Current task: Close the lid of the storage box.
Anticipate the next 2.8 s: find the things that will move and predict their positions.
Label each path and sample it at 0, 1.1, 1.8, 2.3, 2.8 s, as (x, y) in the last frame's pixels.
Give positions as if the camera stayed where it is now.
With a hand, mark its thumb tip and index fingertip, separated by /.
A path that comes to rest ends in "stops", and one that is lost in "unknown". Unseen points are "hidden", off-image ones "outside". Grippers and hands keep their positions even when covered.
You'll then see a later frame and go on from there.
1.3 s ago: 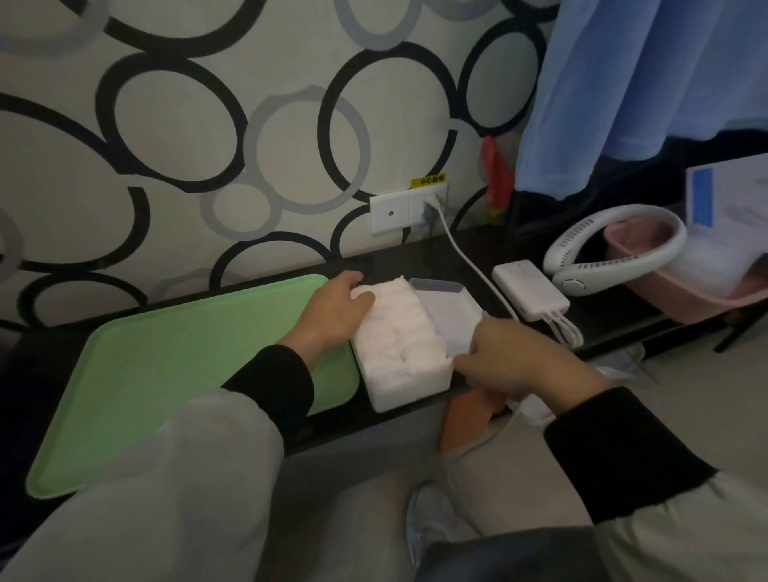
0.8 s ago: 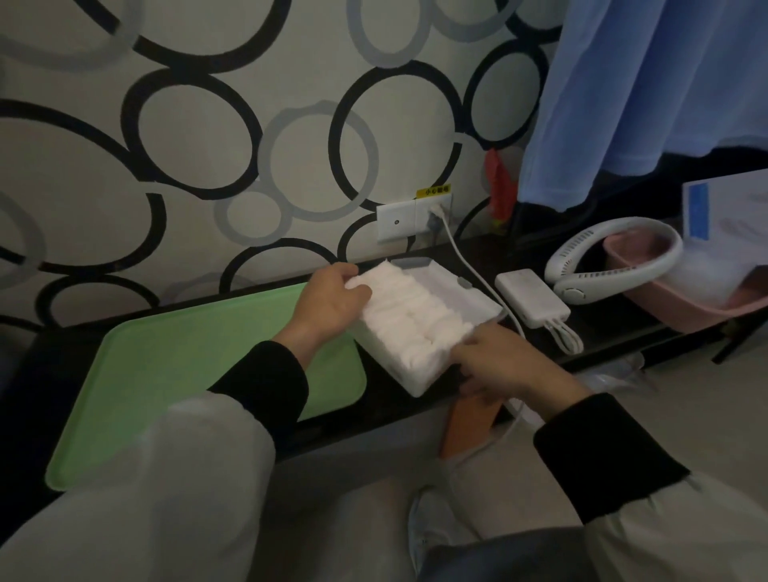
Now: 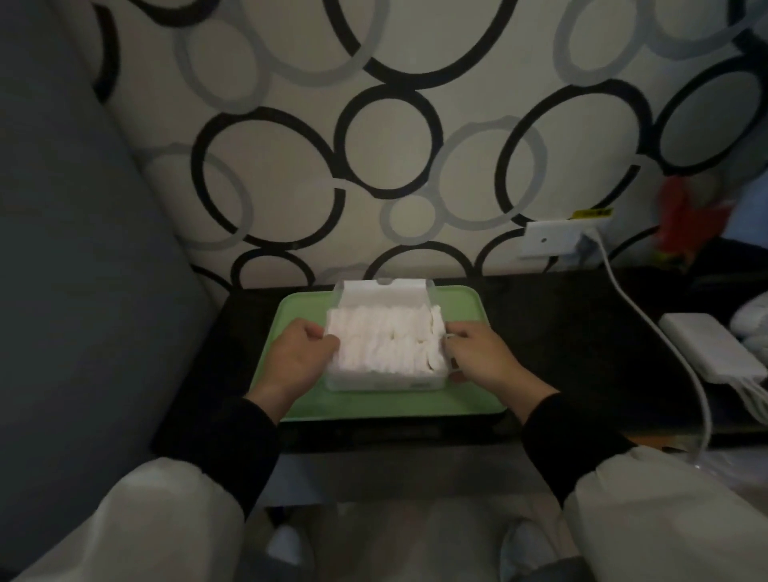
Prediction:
left hand: (334, 339)/(324, 339) (368, 327)/(367, 298) (320, 320)/(327, 315) (317, 319)/(324, 312) (344, 372)/(341, 314)
right hand: (448, 347)/(423, 344) (388, 339)/(390, 306) (429, 321)/(417, 315) (441, 316)/(429, 310) (410, 378)/(417, 312)

